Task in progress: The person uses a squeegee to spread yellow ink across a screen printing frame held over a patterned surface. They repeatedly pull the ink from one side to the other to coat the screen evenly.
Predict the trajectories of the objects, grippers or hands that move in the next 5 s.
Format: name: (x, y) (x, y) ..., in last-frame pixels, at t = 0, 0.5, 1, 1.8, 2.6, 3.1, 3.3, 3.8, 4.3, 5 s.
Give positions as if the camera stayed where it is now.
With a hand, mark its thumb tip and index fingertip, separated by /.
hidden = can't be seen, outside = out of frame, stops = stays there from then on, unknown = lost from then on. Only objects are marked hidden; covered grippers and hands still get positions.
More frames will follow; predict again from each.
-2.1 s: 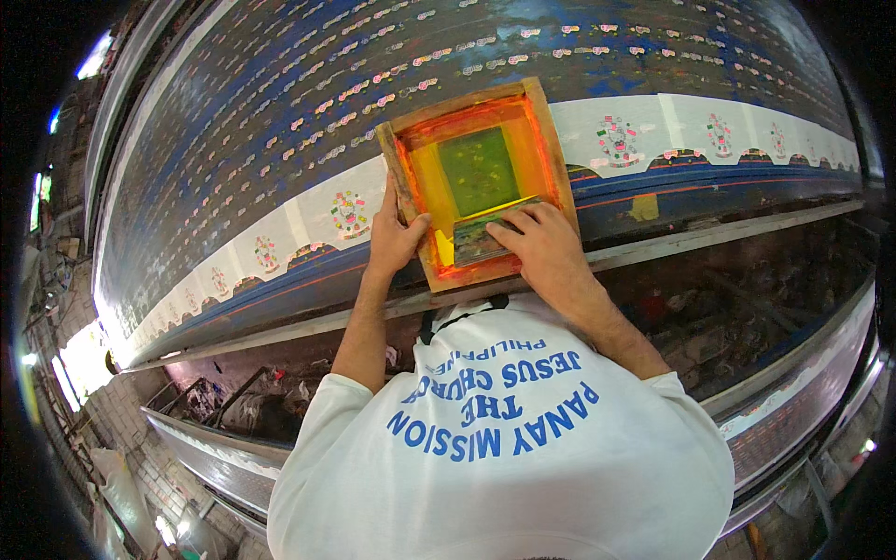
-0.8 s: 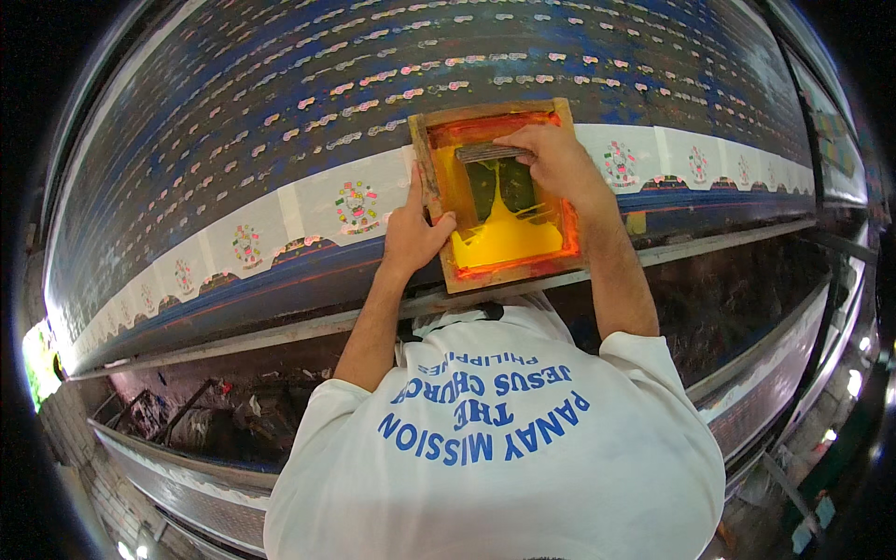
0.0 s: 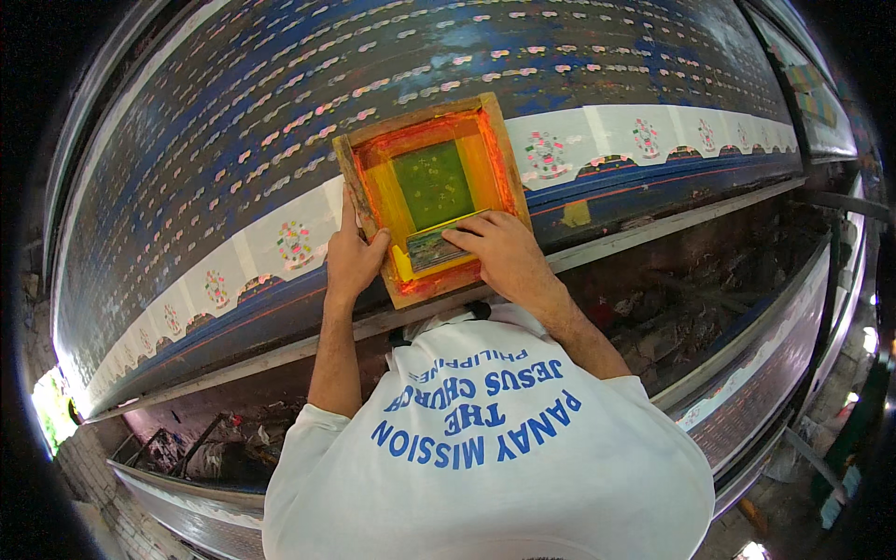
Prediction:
wooden screen printing frame: (433, 196) (530, 172) (530, 170) (538, 171) (542, 170) (554, 163) (597, 156) (621, 153) (624, 154) (633, 152)
ink-stained squeegee: (442, 244) (553, 214) (554, 214) (555, 207) (556, 201) (575, 201) (623, 192) (652, 187) stops
left hand: (382, 231)/(341, 185) (484, 200)/(443, 153) (482, 199)/(444, 154) (492, 198)/(449, 153) (501, 198)/(455, 156) (512, 193)/(470, 139) (561, 182)/(522, 130) (590, 171)/(562, 124) (595, 173)/(560, 128) (605, 170)/(567, 126)
right hand: (482, 255)/(449, 232) (578, 229)/(557, 204) (581, 232)/(558, 207) (590, 209)/(561, 194) (594, 207)/(563, 189) (611, 211)/(583, 193) (652, 201)/(629, 182) (671, 197)/(654, 179) (679, 186)/(658, 173) (677, 188)/(656, 176)

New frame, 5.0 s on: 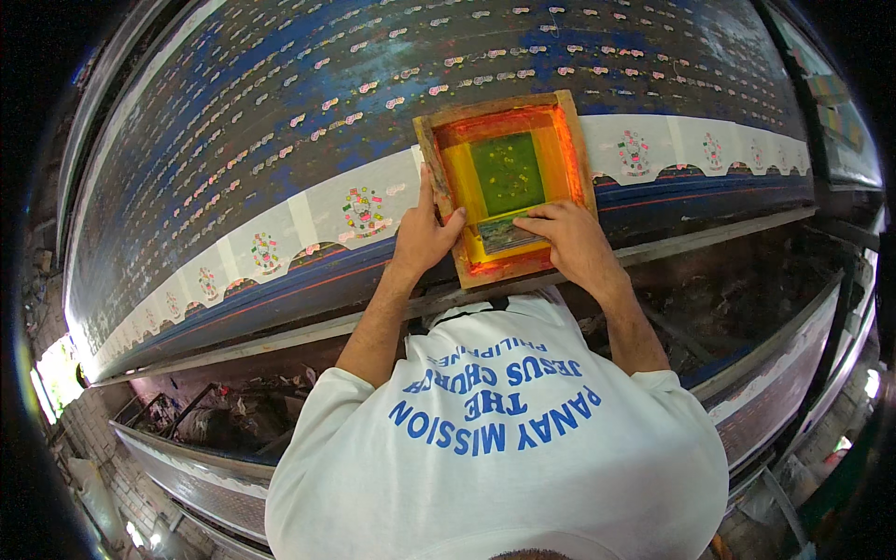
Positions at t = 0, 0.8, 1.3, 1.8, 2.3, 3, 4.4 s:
wooden screen printing frame: (507, 185) (509, 186) (522, 177) (615, 164) (612, 164) (620, 165) (640, 162)
ink-stained squeegee: (512, 231) (521, 232) (544, 228) (639, 210) (637, 208) (636, 203) (660, 206)
left hand: (461, 212)/(416, 164) (463, 213)/(419, 163) (474, 209)/(433, 154) (576, 187)/(545, 133) (572, 184)/(543, 134) (582, 186)/(547, 134) (605, 184)/(572, 127)
right hand: (555, 233)/(522, 218) (563, 239)/(528, 222) (576, 242)/(548, 219) (661, 222)/(642, 201) (654, 219)/(639, 199) (665, 209)/(639, 197) (680, 218)/(664, 200)

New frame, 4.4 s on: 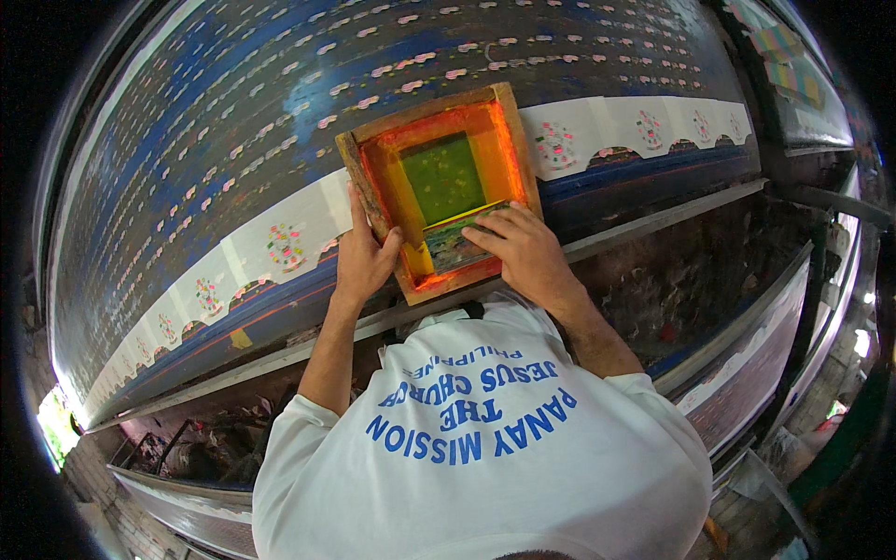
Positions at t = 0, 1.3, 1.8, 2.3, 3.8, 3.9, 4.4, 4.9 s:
wooden screen printing frame: (441, 190) (548, 164) (547, 158) (551, 161) (624, 143) (626, 143) (627, 143) (636, 142)
ink-stained squeegee: (463, 239) (543, 128) (570, 195) (559, 161) (657, 180) (661, 179) (626, 108) (650, 171)
left hand: (396, 229)/(343, 181) (506, 190)/(461, 141) (506, 187)/(459, 137) (512, 188)/(464, 138) (597, 163)/(567, 117) (599, 162)/(569, 116) (604, 157)/(570, 118) (608, 148)/(578, 122)
right hand: (499, 247)/(469, 231) (570, 128)/(544, 116) (599, 194)/(572, 185) (592, 166)/(561, 151) (671, 193)/(658, 173) (674, 189)/(661, 172) (646, 111)/(627, 98) (673, 173)/(653, 165)

